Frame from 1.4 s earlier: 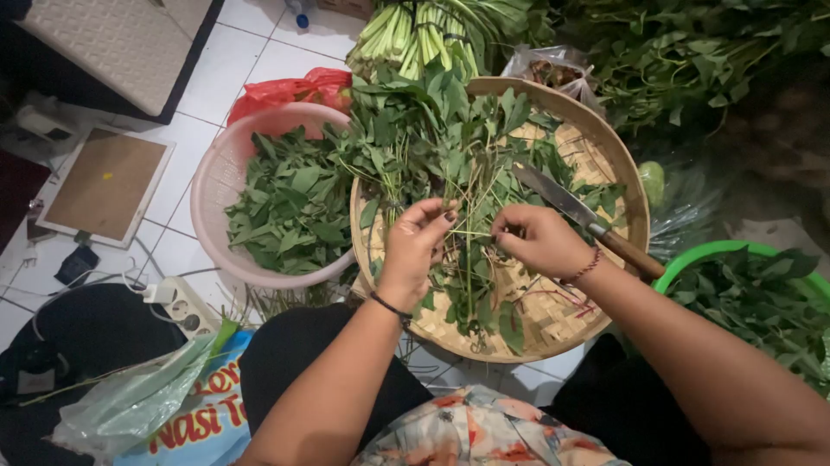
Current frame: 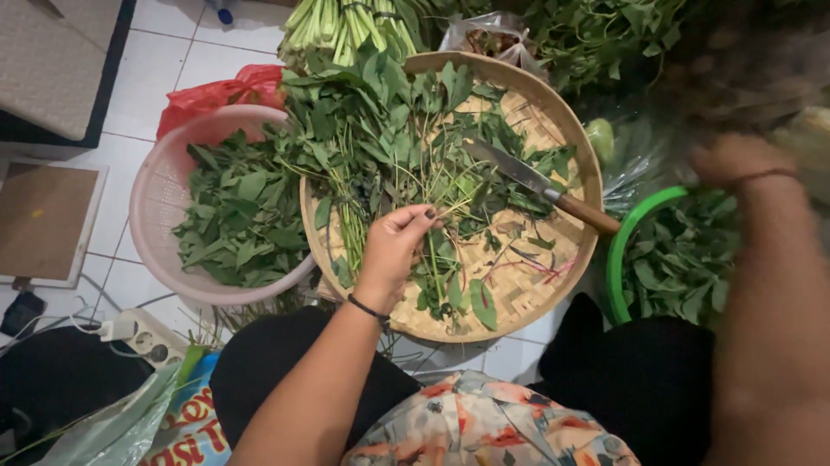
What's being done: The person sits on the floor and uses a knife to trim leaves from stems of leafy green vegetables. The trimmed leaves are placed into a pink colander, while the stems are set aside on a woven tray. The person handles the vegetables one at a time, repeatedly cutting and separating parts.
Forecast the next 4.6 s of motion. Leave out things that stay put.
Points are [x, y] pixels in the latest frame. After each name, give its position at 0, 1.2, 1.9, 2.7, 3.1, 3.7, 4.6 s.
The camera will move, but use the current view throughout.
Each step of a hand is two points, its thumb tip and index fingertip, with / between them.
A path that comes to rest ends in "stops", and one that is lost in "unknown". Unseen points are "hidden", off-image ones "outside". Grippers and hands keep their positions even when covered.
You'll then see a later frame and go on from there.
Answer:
thin green stem with few leaves: [449, 210] [471, 224] [469, 240] [467, 201] [279, 238] hidden hidden
left hand: [427, 217]/[436, 212] [462, 235]/[464, 225] [465, 245]/[467, 237] [432, 221]/[436, 211] [252, 286]/[256, 272] [244, 377]/[241, 358] [428, 233]/[421, 224]
right hand: [689, 157]/[701, 162] [502, 196]/[504, 192] [483, 237]/[487, 231] [519, 200]/[511, 201] [490, 148]/[481, 148] [386, 174]/[386, 173] [691, 96]/[665, 111]

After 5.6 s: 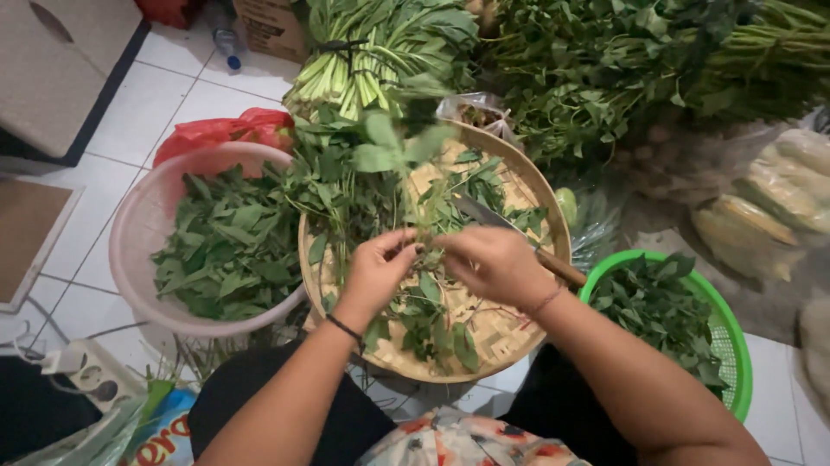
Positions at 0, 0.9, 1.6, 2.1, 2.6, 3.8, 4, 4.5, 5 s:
long branching stem with broad leaves: [415, 205] [425, 216] [440, 225] [440, 229] [450, 239] [431, 234] [429, 233] [444, 225] [457, 231]
left hand: [416, 249]/[420, 233] [411, 245]/[425, 236] [413, 245]/[427, 250] [417, 251]/[427, 257] [419, 257]/[427, 261] [404, 242]/[413, 248] [403, 241]/[411, 248] [407, 243]/[414, 247] [419, 246]/[423, 253]
right hand: [448, 263]/[439, 246] [498, 212]/[493, 203] [500, 215]/[491, 200] [492, 221]/[492, 216] [554, 193]/[543, 190] [537, 232]/[529, 229] [535, 238]/[529, 235] [548, 229]/[552, 217] [560, 231]/[559, 219]

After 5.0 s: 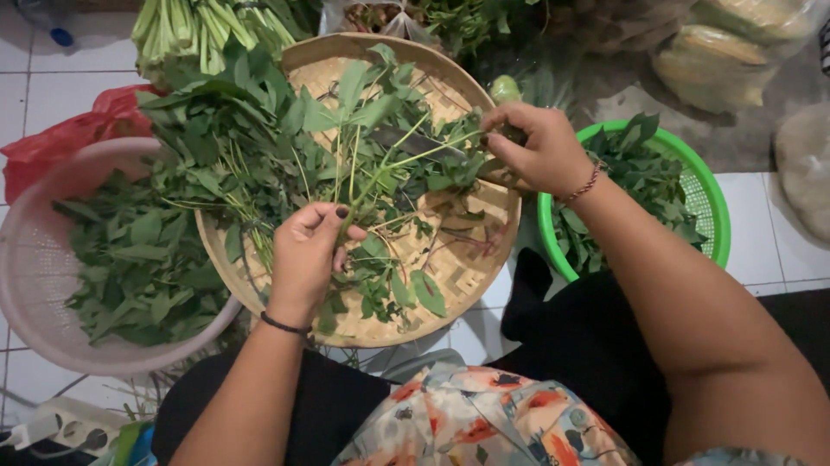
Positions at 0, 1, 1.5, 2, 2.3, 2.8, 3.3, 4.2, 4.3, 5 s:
long branching stem with broad leaves: [376, 177] [394, 211] [391, 207] [346, 195] [333, 198] [353, 205] [344, 201] [364, 212] [371, 224] [376, 233]
left hand: [339, 210]/[347, 215] [356, 226]/[357, 218] [363, 236]/[362, 227] [311, 225]/[317, 220] [285, 218]/[293, 215] [313, 224]/[319, 217] [304, 218]/[310, 211] [335, 235]/[345, 229] [339, 239]/[349, 234] [340, 242]/[350, 235]
right hand: [493, 140]/[488, 126] [665, 153]/[670, 145] [456, 163]/[444, 155] [453, 142]/[443, 135] [443, 145]/[434, 139] [432, 103]/[433, 98] [447, 116]/[448, 112] [417, 154]/[391, 146] [408, 171]/[374, 169] [390, 145]/[386, 144]

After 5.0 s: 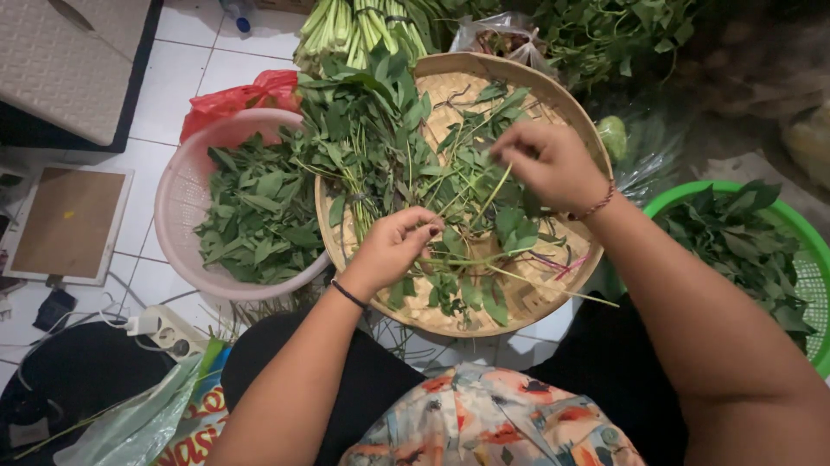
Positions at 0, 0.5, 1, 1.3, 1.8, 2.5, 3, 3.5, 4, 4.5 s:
long branching stem with broad leaves: [467, 233] [459, 220] [439, 201] [465, 217] [465, 233] [386, 187] [348, 182] [387, 178] [352, 147] hidden
handful of green leaves: hidden [627, 116] [565, 298] [562, 273] [558, 233] [552, 179] [539, 229] [577, 168] [763, 244] hidden
left hand: [431, 232]/[442, 229] [419, 222]/[429, 218] [408, 199]/[417, 192] [427, 216]/[437, 207] [438, 234]/[451, 226] [372, 195]/[390, 190] [329, 179]/[347, 172] [371, 187]/[385, 180] [315, 168]/[327, 168] [235, 328]/[236, 322]
right hand: [505, 155]/[500, 154] [636, 84]/[628, 85] [517, 284]/[506, 277] [587, 144]/[579, 135] [494, 184]/[484, 179] [541, 148]/[532, 153] [506, 203]/[492, 207] [591, 139]/[583, 145] [802, 214]/[787, 211] [771, 209]/[768, 187]

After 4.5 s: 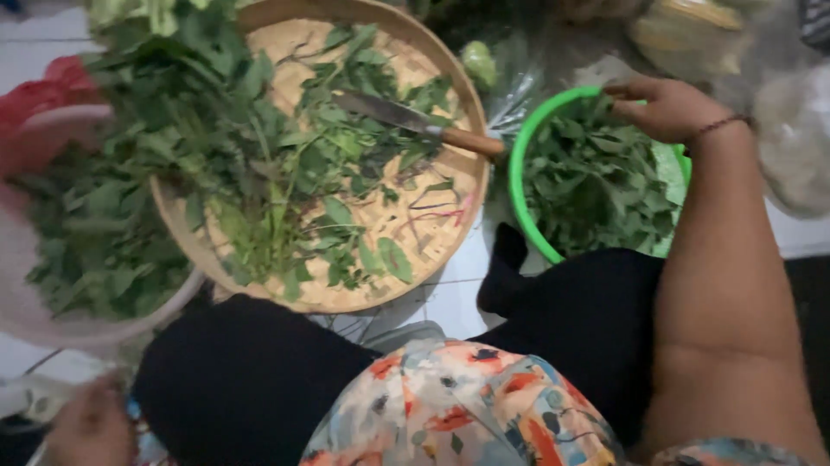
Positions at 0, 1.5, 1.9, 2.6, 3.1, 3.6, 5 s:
green stem with wilted leaves: hidden hidden [316, 176] outside [275, 65] [277, 145] [313, 141]
left hand: [109, 393]/[111, 385] [313, 219]/[289, 211] [308, 211]/[298, 200] [299, 217]/[285, 192] [311, 173]/[309, 143] [290, 168]/[300, 161] [296, 191]/[303, 176]
right hand: [616, 112]/[611, 91] [359, 214]/[360, 209] [349, 190]/[351, 194] outside [356, 124]/[354, 105] [352, 162]/[344, 160] [347, 143]/[327, 112]

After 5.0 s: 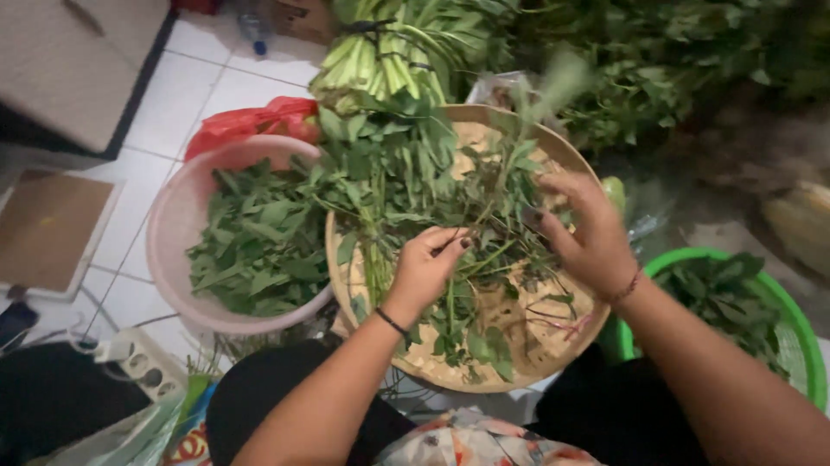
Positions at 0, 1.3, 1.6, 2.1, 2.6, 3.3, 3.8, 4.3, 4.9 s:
green stem with wilted leaves: [490, 210] [473, 223] [490, 228] [500, 247] [498, 258] [496, 241] [486, 240] stops
left hand: [462, 244]/[469, 233] [436, 230]/[442, 234] [454, 241]/[458, 241] [471, 255]/[473, 251] [474, 257]/[476, 254] [464, 249]/[467, 251] [456, 243]/[462, 247] [450, 235]/[462, 236] [448, 237]/[458, 238]
right hand: [539, 221]/[534, 195] [548, 228]/[542, 219] [562, 207]/[556, 206] [547, 231]/[541, 219] [527, 241]/[534, 237] [539, 229]/[532, 227] [686, 161]/[673, 167] [646, 236]/[637, 228] [558, 246]/[553, 243]

